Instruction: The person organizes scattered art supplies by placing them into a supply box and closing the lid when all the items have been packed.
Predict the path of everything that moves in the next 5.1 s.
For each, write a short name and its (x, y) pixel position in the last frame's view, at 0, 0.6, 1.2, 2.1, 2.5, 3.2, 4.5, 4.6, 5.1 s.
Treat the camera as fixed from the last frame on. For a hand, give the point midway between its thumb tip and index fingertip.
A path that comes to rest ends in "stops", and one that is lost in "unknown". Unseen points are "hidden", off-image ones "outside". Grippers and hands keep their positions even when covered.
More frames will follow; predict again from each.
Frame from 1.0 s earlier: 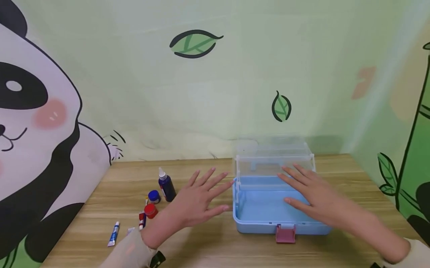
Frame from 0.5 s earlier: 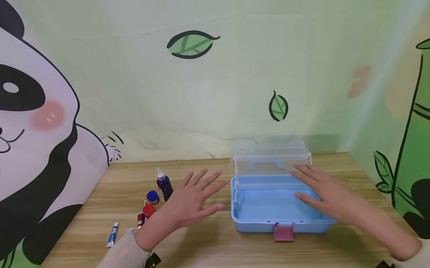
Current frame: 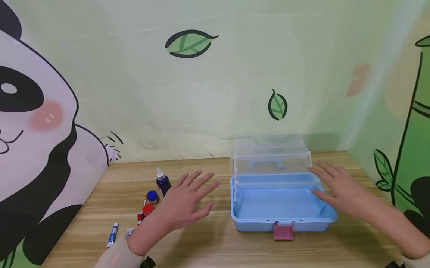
left hand: (214, 188) (208, 189) (206, 190) (213, 190) (212, 188) (195, 190) (153, 195) (155, 195) (159, 204)
right hand: (299, 177) (317, 179) (315, 186) (312, 184) stops

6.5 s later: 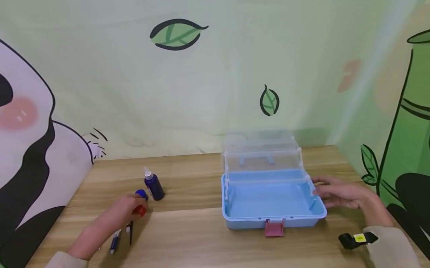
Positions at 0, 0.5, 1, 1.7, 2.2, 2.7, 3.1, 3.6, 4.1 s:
small red paint jar: (140, 211) (142, 212) (155, 204) (163, 189) (181, 176) (195, 168) (208, 163) (217, 157) (219, 153)
left hand: (148, 207) (150, 208) (162, 200) (168, 186) (183, 172) (195, 165) (206, 160) (214, 156) (216, 152)

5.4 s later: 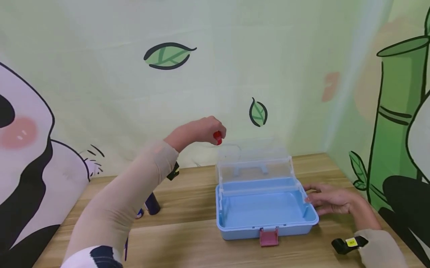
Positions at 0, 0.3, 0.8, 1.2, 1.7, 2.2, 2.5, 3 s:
small red paint jar: (218, 138) (224, 136) (226, 139) (225, 140) (228, 135) (231, 143) (231, 145) (229, 147)
left hand: (217, 141) (223, 141) (225, 142) (224, 143) (225, 139) (230, 145) stops

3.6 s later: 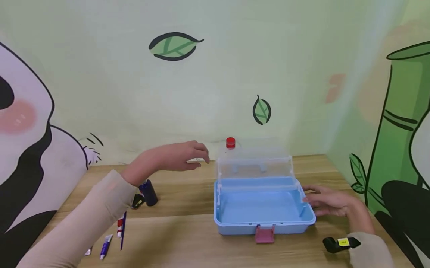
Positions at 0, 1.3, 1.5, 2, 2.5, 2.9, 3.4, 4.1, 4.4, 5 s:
small blue paint jar: hidden hidden (134, 201) (134, 201) (134, 201) (133, 201) (135, 199) (132, 197) (129, 194) (122, 183)
left hand: (203, 163) (146, 207) (133, 207) (131, 197) (142, 197) (142, 195) (142, 196) (140, 196) (138, 192) (132, 183)

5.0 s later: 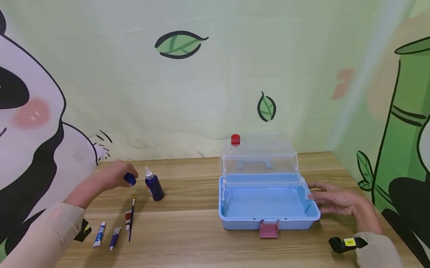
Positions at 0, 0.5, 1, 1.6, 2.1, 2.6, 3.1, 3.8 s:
small blue paint jar: (130, 179) (124, 164) (129, 155) (137, 149) (151, 144) (172, 145) (179, 140) (207, 126)
left hand: (140, 179) (135, 164) (138, 157) (145, 151) (158, 147) (177, 147) (183, 143) (206, 131)

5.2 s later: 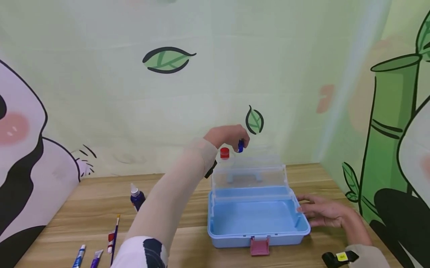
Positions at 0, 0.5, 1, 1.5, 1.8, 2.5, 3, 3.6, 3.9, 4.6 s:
left hand: (237, 149) (237, 154) (234, 154) (235, 150) (216, 157) (162, 191) (137, 212) (128, 221) (122, 221) (127, 222)

